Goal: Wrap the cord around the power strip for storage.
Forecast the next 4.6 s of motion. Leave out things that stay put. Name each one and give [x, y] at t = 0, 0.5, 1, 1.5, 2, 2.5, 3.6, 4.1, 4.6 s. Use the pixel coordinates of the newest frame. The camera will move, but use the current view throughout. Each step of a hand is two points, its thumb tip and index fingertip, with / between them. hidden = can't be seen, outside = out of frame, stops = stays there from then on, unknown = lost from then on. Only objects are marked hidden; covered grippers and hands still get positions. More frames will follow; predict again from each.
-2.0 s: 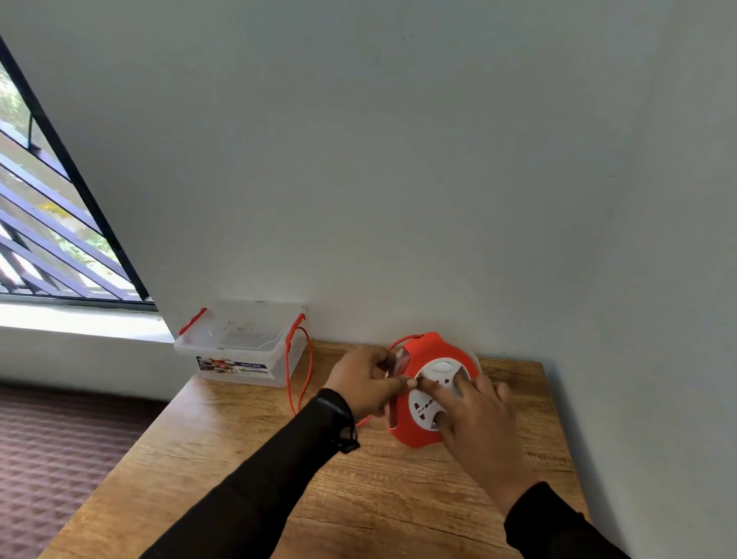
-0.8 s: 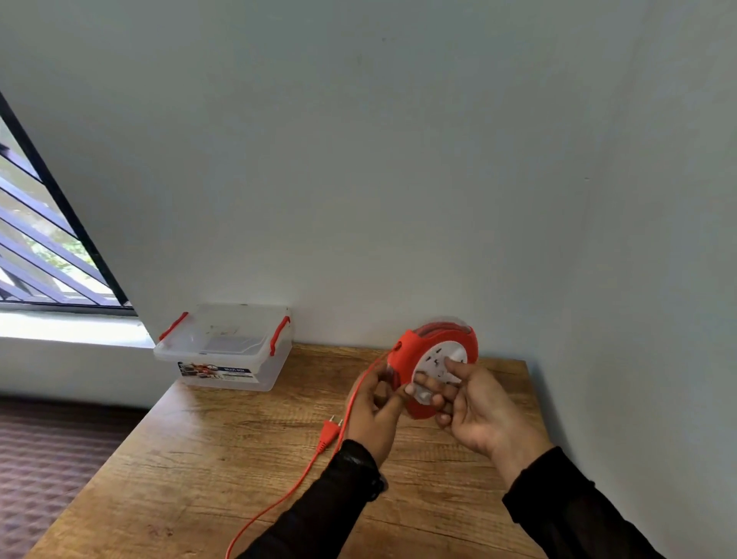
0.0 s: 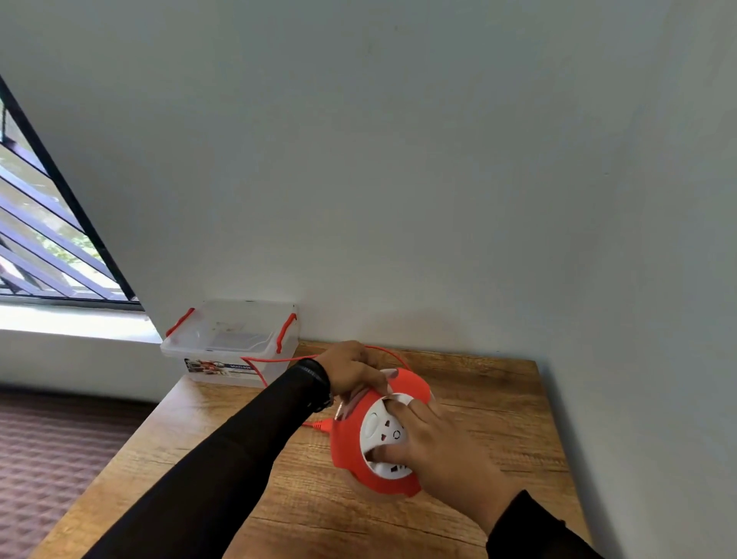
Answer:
red and white round power strip reel with cord: [383, 435] [435, 398] [441, 383] [408, 382] [385, 408] [423, 405] [451, 400] [471, 429] [477, 429]
left hand: [393, 391]/[377, 393] [414, 391]/[406, 381] [417, 400]/[401, 381] [383, 370]/[375, 378] [385, 377]/[376, 379] [421, 381]/[405, 377] [431, 402]/[418, 400] [452, 433]/[449, 446] [395, 414]/[387, 421]
right hand: [399, 487]/[369, 460] [419, 400]/[433, 367] [438, 381]/[443, 376] [428, 401]/[425, 389] [393, 428]/[393, 372] [409, 429]/[418, 379] [439, 393]/[459, 378] [463, 443]/[464, 417] [414, 415]/[419, 398]

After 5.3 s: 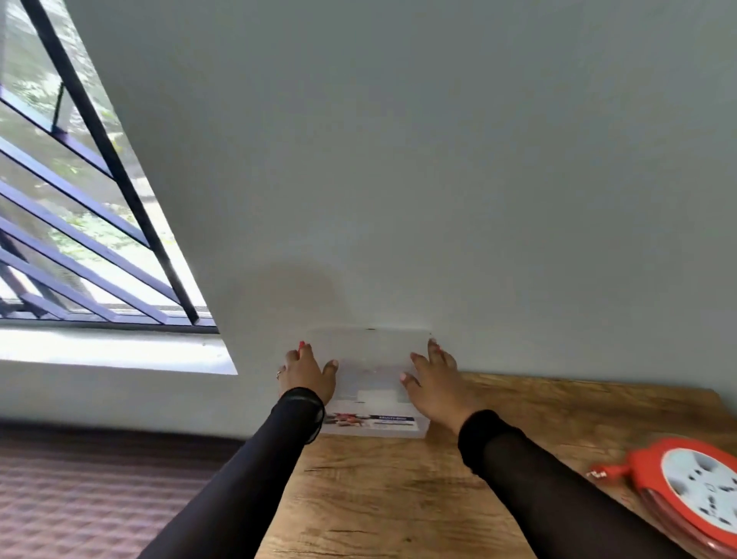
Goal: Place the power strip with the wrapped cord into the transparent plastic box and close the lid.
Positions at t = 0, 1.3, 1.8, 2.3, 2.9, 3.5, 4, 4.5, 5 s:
red and white round power strip reel with cord: [696, 492] [696, 492] [696, 492] [696, 492] [696, 492] [696, 487] [598, 398] [443, 462] [445, 484]
transparent plastic box with red latches: [371, 394] hidden [436, 485] [432, 485] [432, 485] [432, 485] [432, 485] [432, 485] [431, 496]
transparent plastic lid: [371, 364] [428, 472] [467, 461] outside outside stops
right hand: [404, 370]/[414, 349] [433, 406]/[434, 414] [491, 391]/[487, 380] outside outside outside [659, 438]/[657, 370] [476, 458]/[471, 424] [486, 449]/[476, 451]

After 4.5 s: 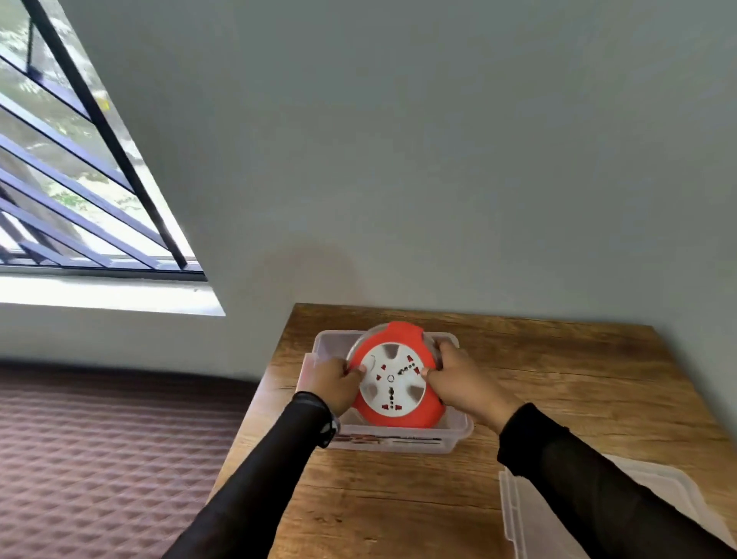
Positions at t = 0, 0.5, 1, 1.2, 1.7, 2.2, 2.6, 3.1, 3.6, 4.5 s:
red and white round power strip reel with cord: [394, 376] [395, 393] [386, 392] [386, 392] [386, 392] [386, 392] [386, 392] [386, 392] [386, 392] [385, 313]
transparent plastic box with red latches: [387, 395] [375, 395] [384, 400] [384, 400] [384, 400] [384, 400] [384, 400] [386, 396] [382, 392] [375, 314]
transparent plastic lid: [616, 516] [616, 516] [602, 534] [609, 527] [560, 303] [382, 392] [385, 384] [386, 379] [384, 381] [379, 300]
left hand: [361, 363]/[359, 378] [391, 370]/[371, 351] [554, 482]/[516, 449] [580, 487]/[521, 432] [425, 254]/[450, 277] [313, 374]/[300, 368] [310, 357]/[300, 363] [317, 356]/[313, 366] [315, 353]/[294, 365] [329, 278]/[315, 275]
right hand: [419, 368]/[420, 344] [428, 361]/[421, 364] [652, 502]/[678, 476] [659, 504]/[713, 482] [703, 302]/[659, 302] [454, 388]/[446, 361] [449, 346]/[439, 334] [440, 334]/[439, 330] [440, 361]/[459, 336] [438, 294]/[438, 276]

